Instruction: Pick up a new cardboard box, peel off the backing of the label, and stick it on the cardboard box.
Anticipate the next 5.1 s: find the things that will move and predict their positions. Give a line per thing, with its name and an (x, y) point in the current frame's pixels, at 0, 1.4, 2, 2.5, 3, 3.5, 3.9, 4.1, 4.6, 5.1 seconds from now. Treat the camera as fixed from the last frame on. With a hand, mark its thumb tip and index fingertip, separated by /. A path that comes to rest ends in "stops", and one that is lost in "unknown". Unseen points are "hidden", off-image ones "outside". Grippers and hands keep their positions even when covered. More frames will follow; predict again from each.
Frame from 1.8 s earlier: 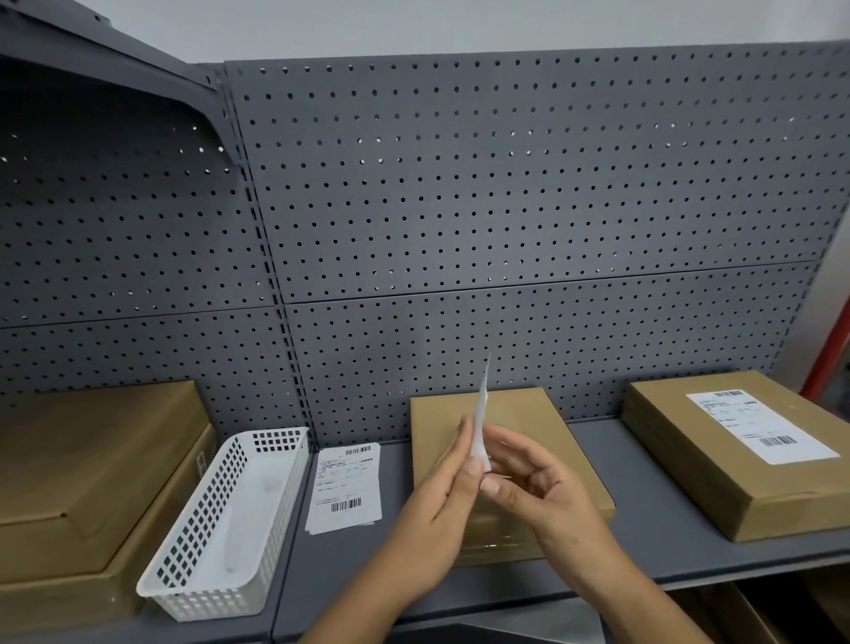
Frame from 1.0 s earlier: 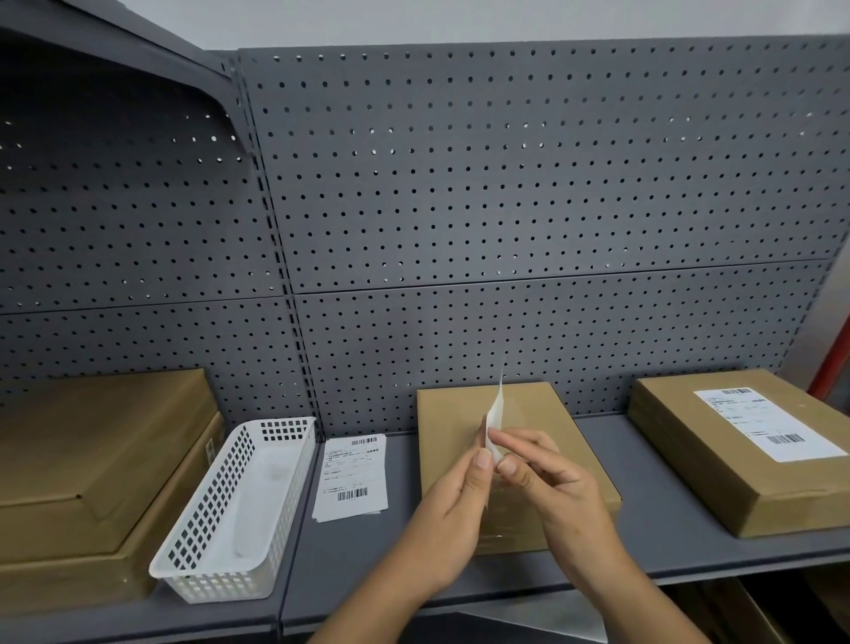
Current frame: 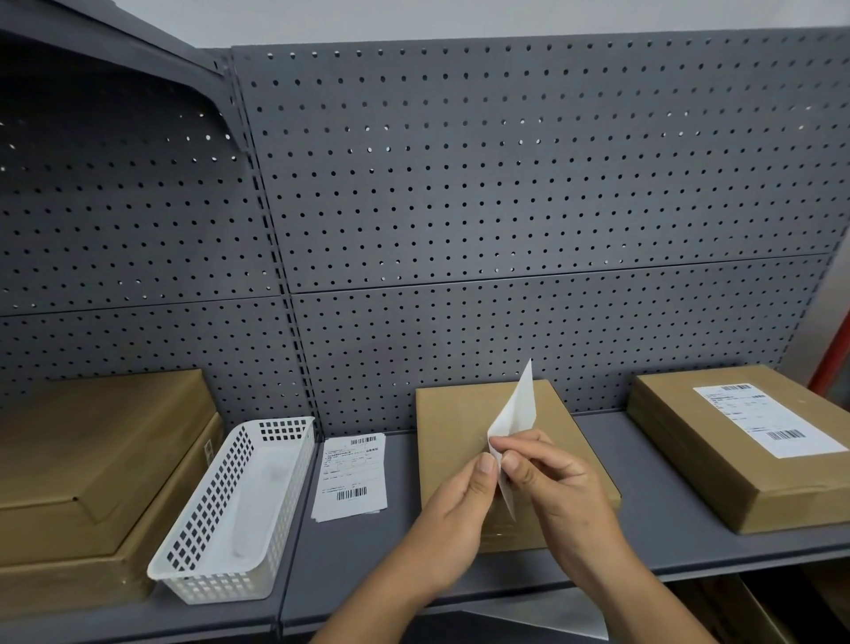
white shipping label: (513, 425) (522, 430) (521, 426) (519, 426) (513, 429) (514, 428) (514, 428) (517, 430) (505, 441) (515, 477)
translucent label backing sheet: (515, 420) (525, 424) (523, 420) (521, 420) (516, 424) (518, 421) (516, 422) (520, 425) (506, 435) (515, 477)
left hand: (501, 453)/(536, 437) (507, 462)/(534, 446) (509, 460)/(535, 441) (500, 459)/(525, 443) (495, 449)/(525, 447) (496, 449)/(522, 445) (481, 448)/(509, 441) (482, 449)/(510, 443) (471, 466)/(507, 453) (473, 454)/(498, 449)
right hand: (505, 457)/(490, 444) (508, 458)/(491, 456) (511, 452)/(491, 453) (497, 454)/(494, 467) (497, 456)/(492, 468) (494, 462)/(487, 469) (489, 460)/(487, 471) (488, 465)/(487, 474) (495, 470)/(497, 483) (538, 468)/(540, 466)

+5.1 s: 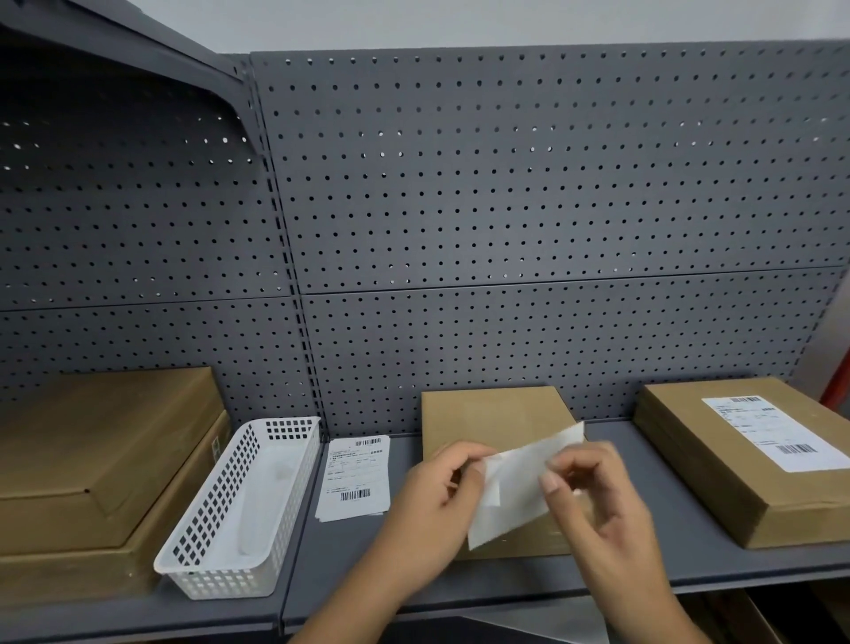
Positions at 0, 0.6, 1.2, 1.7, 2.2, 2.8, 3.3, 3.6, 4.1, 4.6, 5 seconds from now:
white shipping label: (521, 483) (549, 520) (536, 445) (530, 411) (542, 403) (535, 398) (502, 411) (498, 415) (506, 410) (468, 425) (502, 456)
translucent label backing sheet: (521, 483) (554, 525) (535, 468) (494, 405) (440, 419) (265, 410) (274, 490) (267, 497) (259, 501) stops
left hand: (479, 458)/(504, 454) (504, 463)/(510, 433) (520, 416)/(497, 417) (483, 407)/(487, 412) (396, 422)/(396, 416) (247, 416)/(256, 401) (255, 489)/(279, 475) (265, 504)/(260, 524) (335, 436)/(352, 418) (422, 403)/(476, 415) (473, 407)/(492, 409)
right hand: (543, 474)/(546, 472) (509, 469)/(518, 454) (547, 417)/(553, 434) (545, 403)/(540, 417) (591, 396)/(580, 397) (578, 390)/(577, 394) (542, 401)/(544, 407) (537, 404)/(537, 411) (540, 403)/(535, 407) (523, 462)/(512, 453) (565, 500)/(547, 488)

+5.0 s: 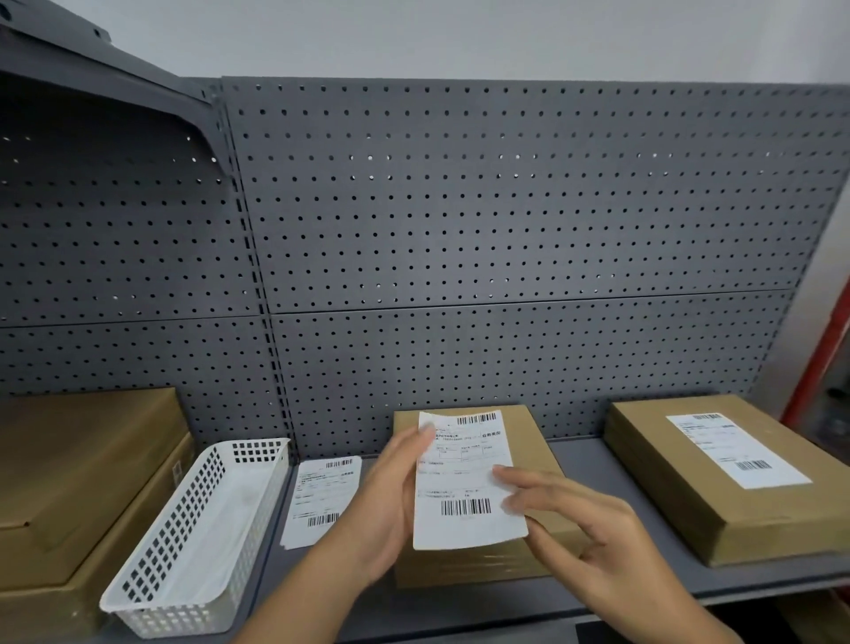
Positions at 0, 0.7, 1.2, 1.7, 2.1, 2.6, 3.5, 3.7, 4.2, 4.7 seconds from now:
white shipping label: (465, 479) (472, 468) (488, 445) (485, 418) (477, 425) (476, 440) (473, 449) (472, 449) (473, 451) (471, 456)
left hand: (437, 430)/(457, 431) (451, 454)/(453, 411) (448, 445)/(430, 397) (454, 436)/(439, 415) (452, 438)/(451, 415) (459, 471)/(450, 430) (460, 482)/(452, 440) (465, 476)/(450, 442) (463, 462)/(448, 431) (458, 454)/(450, 435)
right hand: (526, 523)/(507, 512) (504, 466)/(510, 424) (510, 458)/(509, 428) (507, 443)/(509, 408) (501, 454)/(500, 414) (498, 463)/(499, 422) (486, 472)/(490, 424) (480, 474)/(486, 417) (479, 454)/(493, 398) (489, 455)/(501, 397)

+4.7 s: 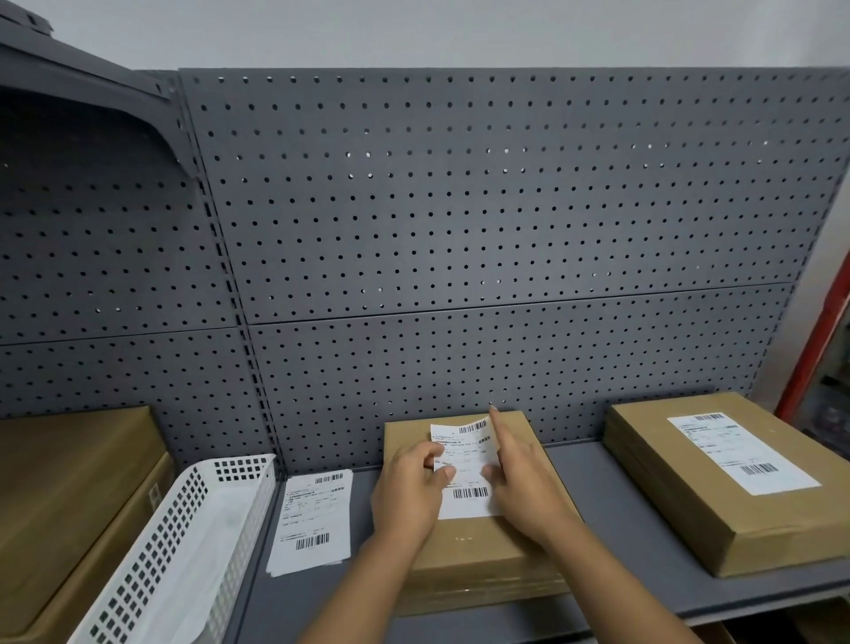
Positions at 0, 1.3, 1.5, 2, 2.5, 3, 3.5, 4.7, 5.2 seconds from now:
left hand: (453, 467)/(444, 446) (439, 444)/(437, 428) (442, 444)/(436, 425) (440, 439)/(429, 408) (438, 422)/(435, 419) (433, 420)/(430, 418) (457, 459)/(464, 434) (468, 498)/(465, 481) (462, 526)/(465, 507)
right hand: (485, 467)/(496, 405) (486, 441)/(492, 419) (476, 431)/(493, 436) (481, 428)/(492, 427) (481, 417)/(495, 426) (485, 416)/(499, 426) (488, 457)/(470, 437) (498, 490)/(473, 466) (500, 517)/(467, 492)

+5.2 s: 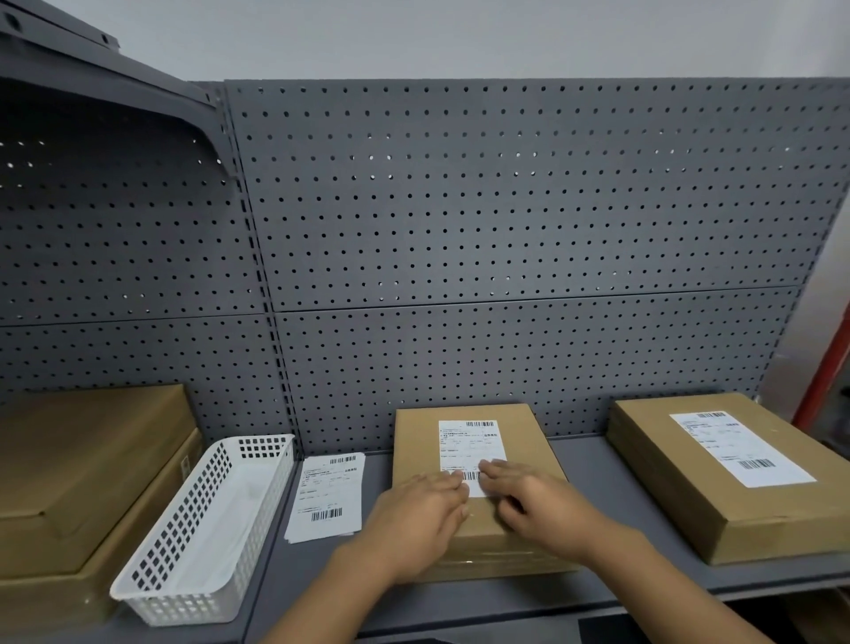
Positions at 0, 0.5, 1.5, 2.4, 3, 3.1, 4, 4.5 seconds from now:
white shipping label: (473, 455) (473, 455) (463, 450) (571, 390) (687, 387) (698, 386) (744, 396) (731, 386)
taped brown cardboard box: (481, 489) (484, 490) (472, 483) (583, 433) (706, 426) (718, 425) (770, 426) (776, 426)
left hand: (466, 501)/(469, 486) (425, 499)/(387, 460) (397, 506)/(404, 470) (513, 444)/(517, 413) (658, 435)/(639, 406) (678, 429)/(635, 400) (736, 430)/(668, 408) (713, 421)/(666, 409)
right hand: (501, 496)/(472, 473) (548, 485)/(563, 450) (544, 487)/(529, 487) (678, 416)/(662, 425) (816, 409)/(788, 418) (822, 408)/(795, 416) outside/(841, 410) outside

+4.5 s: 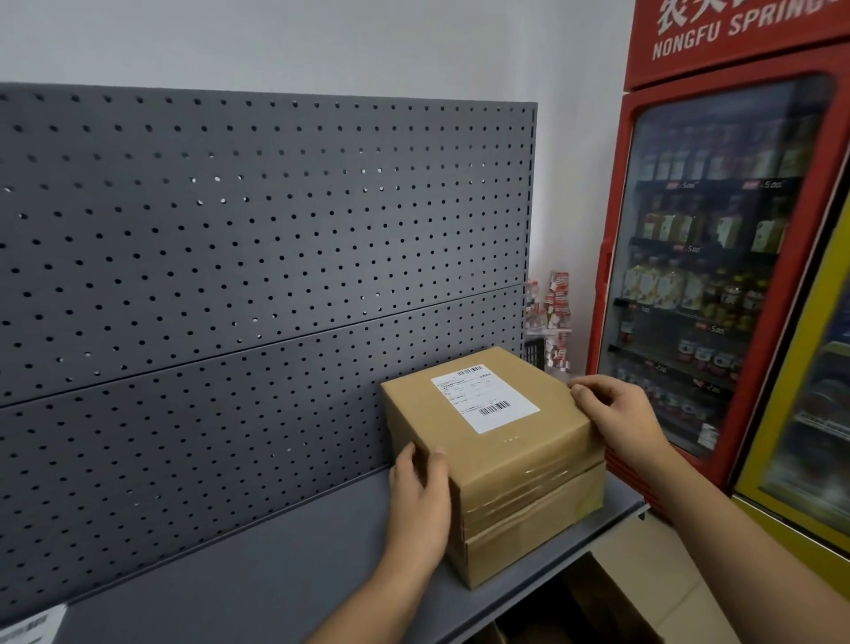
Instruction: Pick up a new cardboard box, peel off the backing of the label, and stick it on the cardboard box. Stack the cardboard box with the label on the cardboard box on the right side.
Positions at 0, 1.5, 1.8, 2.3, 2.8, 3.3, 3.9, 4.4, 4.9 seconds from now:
taped brown cardboard box: (493, 432) (433, 417) stops
left hand: (440, 444)/(412, 436) (42, 604)/(39, 547) outside outside outside outside outside outside outside
right hand: (576, 389)/(566, 384) (239, 497)/(246, 462) (103, 548)/(113, 512) outside outside outside outside outside outside

